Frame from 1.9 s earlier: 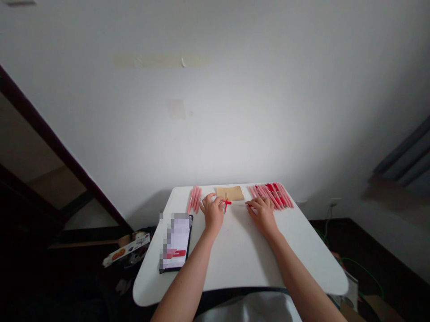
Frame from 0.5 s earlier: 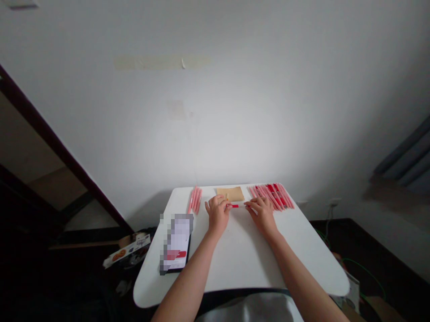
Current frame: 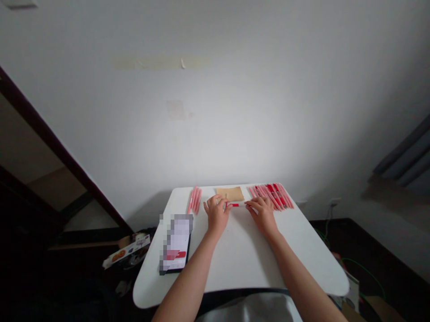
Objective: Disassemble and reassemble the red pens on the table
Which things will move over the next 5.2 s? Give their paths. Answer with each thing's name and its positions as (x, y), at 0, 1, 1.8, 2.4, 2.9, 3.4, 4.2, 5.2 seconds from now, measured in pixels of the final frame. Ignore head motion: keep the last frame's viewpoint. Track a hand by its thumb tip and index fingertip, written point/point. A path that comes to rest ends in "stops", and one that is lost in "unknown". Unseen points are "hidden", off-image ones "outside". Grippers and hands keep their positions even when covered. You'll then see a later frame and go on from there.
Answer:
clear pen barrel with red grip: (241, 205) (244, 202) (245, 202) (249, 198) (250, 199) (252, 202) (243, 205) (245, 204)
left hand: (230, 206)/(229, 203) (227, 210)/(226, 208) (225, 206)/(225, 205) (219, 204)/(220, 203) (219, 204)/(221, 203) (220, 205)/(222, 204) (228, 206)/(229, 206) (228, 206)/(229, 205)
right hand: (248, 206)/(246, 203) (251, 205)/(248, 202) (252, 204)/(250, 201) (256, 201)/(254, 199) (258, 201)/(256, 200) (260, 201)/(257, 200) (251, 205)/(249, 203) (252, 204)/(249, 202)

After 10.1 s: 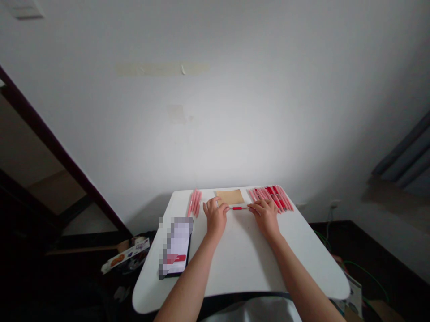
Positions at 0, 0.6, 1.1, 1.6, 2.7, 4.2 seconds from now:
left hand: (226, 209)/(229, 209) (227, 209)/(229, 209) (228, 210)/(230, 209) (227, 211)/(229, 209) (227, 210)/(229, 209) (220, 210)/(220, 208)

